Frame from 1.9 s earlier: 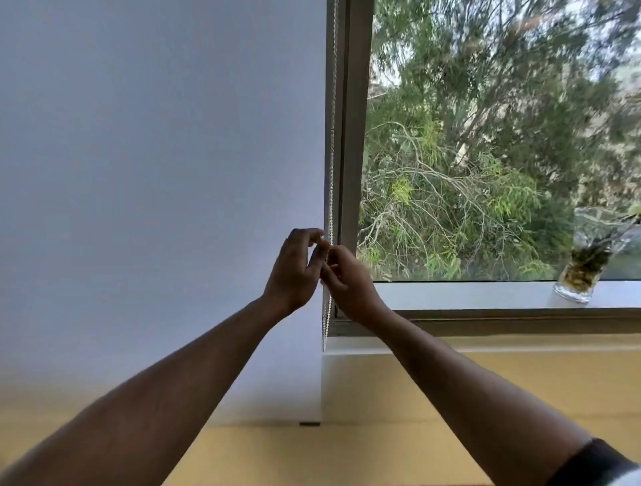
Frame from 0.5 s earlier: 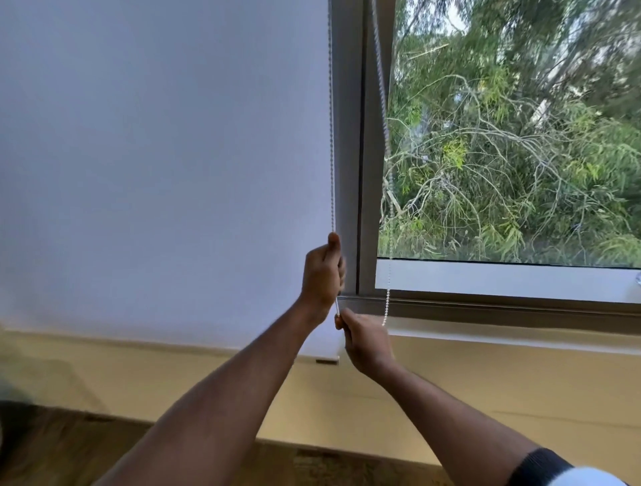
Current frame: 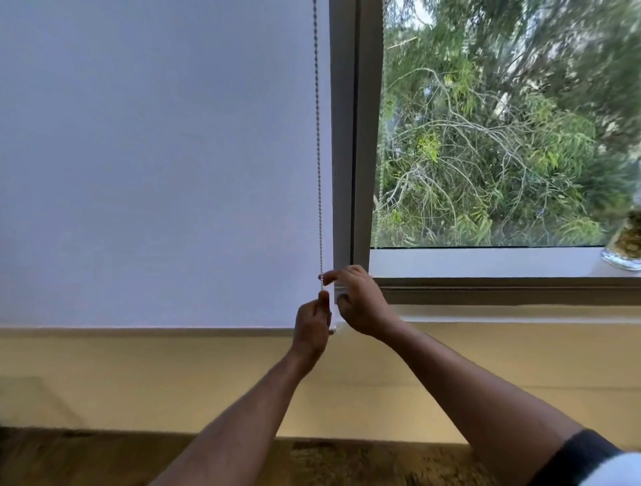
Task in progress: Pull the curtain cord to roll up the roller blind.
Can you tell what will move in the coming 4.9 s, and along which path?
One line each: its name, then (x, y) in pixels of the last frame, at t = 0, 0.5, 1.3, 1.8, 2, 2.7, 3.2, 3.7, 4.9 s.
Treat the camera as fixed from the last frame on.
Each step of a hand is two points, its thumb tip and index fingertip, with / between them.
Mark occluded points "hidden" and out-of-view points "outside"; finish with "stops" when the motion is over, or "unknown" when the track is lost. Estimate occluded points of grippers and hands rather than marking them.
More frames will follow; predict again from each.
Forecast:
white beaded cord loop: (320, 230) (342, 188) (338, 224) (337, 209) (343, 206) (351, 176) (328, 101) (318, 144) (327, 158)
white roller blind: (162, 165) (160, 162) (133, 146) (85, 110) (80, 94) (18, 52) outside outside outside
left hand: (324, 289)/(329, 321) (347, 308)/(348, 339) (309, 110)/(341, 168) (329, 239)/(333, 286) (338, 257)/(363, 299) (322, 245)/(359, 272) (326, 111)/(334, 181) (318, 202)/(329, 260) outside/(361, 52)
right hand: (346, 293)/(324, 278) (342, 211)/(328, 218) (326, 271)/(312, 274) (342, 300)/(334, 309) (354, 259)/(337, 257) (351, 228)/(342, 245) (322, 279)/(323, 293) (356, 218)/(340, 194) (325, 226)/(326, 261)

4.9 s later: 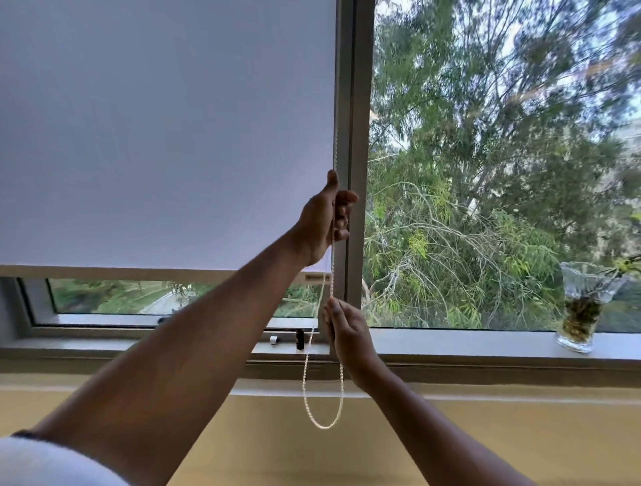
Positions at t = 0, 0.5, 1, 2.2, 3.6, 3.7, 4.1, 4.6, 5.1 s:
white beaded cord loop: (333, 256) (329, 221) (343, 249) (346, 189) (331, 222) (333, 232) (334, 175) (333, 195) (342, 140)
white roller blind: (166, 138) (163, 125) (166, 107) (155, 59) outside outside outside outside outside
left hand: (333, 174)/(354, 205) (325, 232)/(333, 270) (343, 274)/(344, 307) (346, 202)/(346, 242) (333, 123)/(358, 153) (339, 137)/(345, 172) (337, 189)/(342, 221) (335, 220)/(341, 254) (327, 59)/(369, 106)
right hand: (330, 300)/(330, 324) (343, 319)/(325, 303) (346, 180)/(334, 191) (354, 283)/(334, 296) (325, 275)/(321, 281) (328, 285)/(325, 292) (358, 228)/(340, 228) (345, 100)/(339, 103) (337, 164)/(332, 179)

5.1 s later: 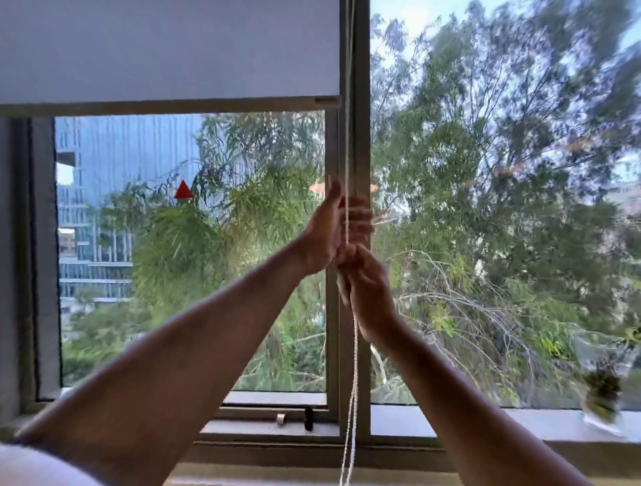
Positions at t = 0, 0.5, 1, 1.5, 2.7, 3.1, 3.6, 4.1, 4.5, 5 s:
white beaded cord loop: (348, 235) (358, 253) (361, 182) (368, 189) (364, 191) (358, 141) (367, 186) (380, 135) (366, 164) (361, 113)
white roller blind: (168, 55) outside outside outside outside outside outside outside outside outside
left hand: (335, 178)/(368, 209) (352, 164)/(350, 195) (366, 198)/(362, 229) (344, 191)/(381, 231) (360, 101)/(370, 123) (361, 156)/(367, 178) (327, 109)/(365, 142) (379, 47)/(394, 70) (363, 75)/(367, 103) (371, 117)/(371, 151)
right hand: (344, 253)/(340, 267) (363, 282)/(347, 284) (370, 84)/(352, 92) (370, 110)/(362, 104) (384, 129)/(364, 136) (357, 34)/(340, 23) (365, 108)/(359, 106) (375, 156)/(372, 159) (385, 158)/(362, 182) (365, 28)/(348, 22)

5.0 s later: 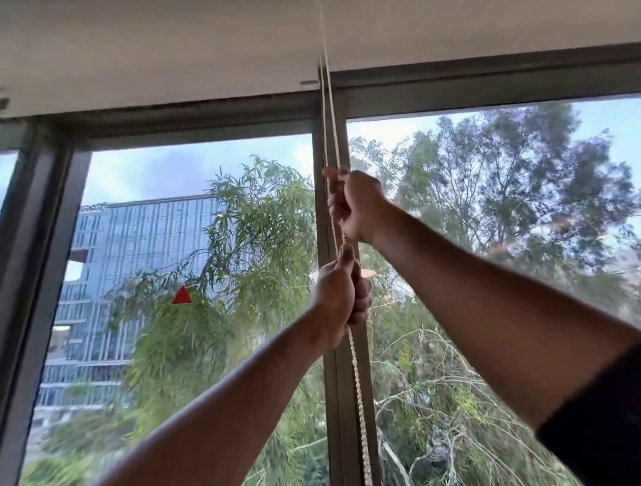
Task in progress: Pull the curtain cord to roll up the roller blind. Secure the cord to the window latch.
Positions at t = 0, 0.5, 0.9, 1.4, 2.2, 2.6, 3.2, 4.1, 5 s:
white beaded cord loop: (340, 240) (347, 281) (357, 304) (364, 339) (373, 476) (344, 483) outside (312, 485) outside
white roller blind: (160, 60) (164, 48) (169, 50) (207, 106) hidden hidden hidden hidden hidden
left hand: (349, 246)/(350, 278) (354, 288)/(351, 323) (362, 317)/(359, 351) (372, 343)/(377, 386) outside outside outside outside outside
right hand: (339, 175)/(324, 173) (344, 215)/(341, 217) (352, 240)/(350, 246) (357, 278)/(345, 272) outside outside outside outside outside

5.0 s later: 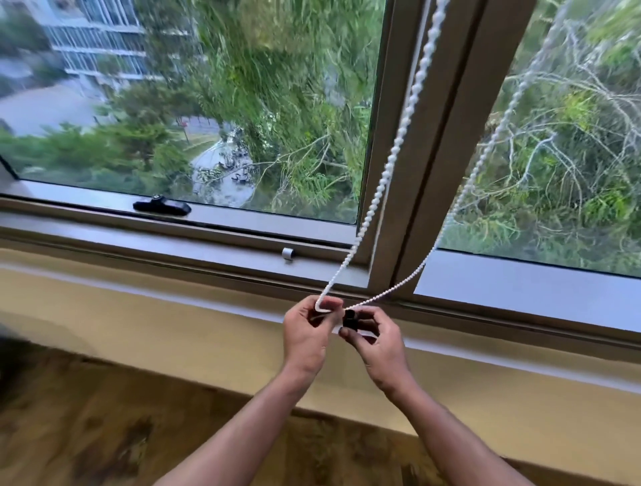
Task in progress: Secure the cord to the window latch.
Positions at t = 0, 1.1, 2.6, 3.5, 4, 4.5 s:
white beaded cord loop: (379, 195) (270, 202) (328, 184) (274, 162) (320, 151) (340, 152)
black cord weight: (350, 321) (322, 311) (292, 306) (252, 302) (263, 303) (288, 308)
small silvery clip: (287, 253) (287, 253) (287, 253) (288, 258) (289, 261) (305, 276)
left hand: (343, 310)/(340, 305) (316, 304)/(311, 298) (286, 290)/(313, 293) (243, 291)/(270, 290) (255, 290)/(282, 292) (286, 293)/(308, 299)
right hand: (340, 330)/(350, 314) (312, 320)/(319, 307) (305, 294)/(302, 300) (288, 263)/(288, 252) (289, 271)/(290, 252) (308, 281)/(304, 270)

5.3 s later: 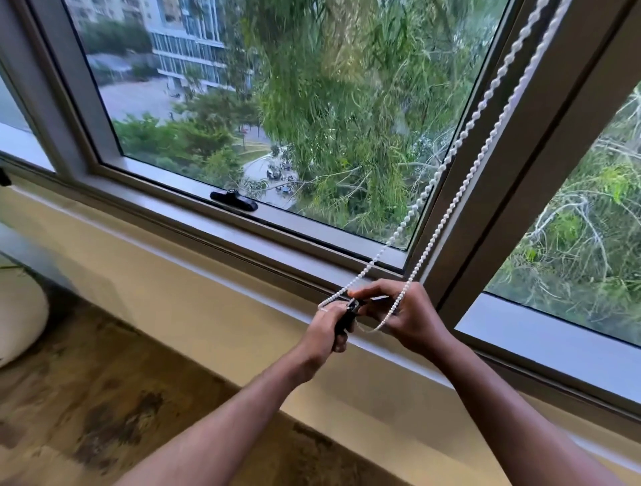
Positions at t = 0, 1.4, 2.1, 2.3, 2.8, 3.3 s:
white beaded cord loop: (426, 195) (482, 202) (484, 199) (477, 195) (476, 205) (444, 199)
black cord weight: (345, 321) (355, 315) (361, 314) (361, 315) (375, 311) (381, 334)
small silvery clip: (354, 304) (360, 288) (363, 283) (365, 284) (375, 299) (385, 323)
left hand: (341, 307)/(355, 318) (358, 295)/(364, 299) (366, 295)/(375, 301) (367, 296)/(376, 301) (375, 314)/(375, 304) (388, 341)/(388, 329)
right hand: (363, 309)/(357, 292) (364, 274)/(349, 273) (367, 280)/(348, 280) (363, 284)/(351, 281) (402, 295)/(377, 298) (403, 322)/(386, 318)

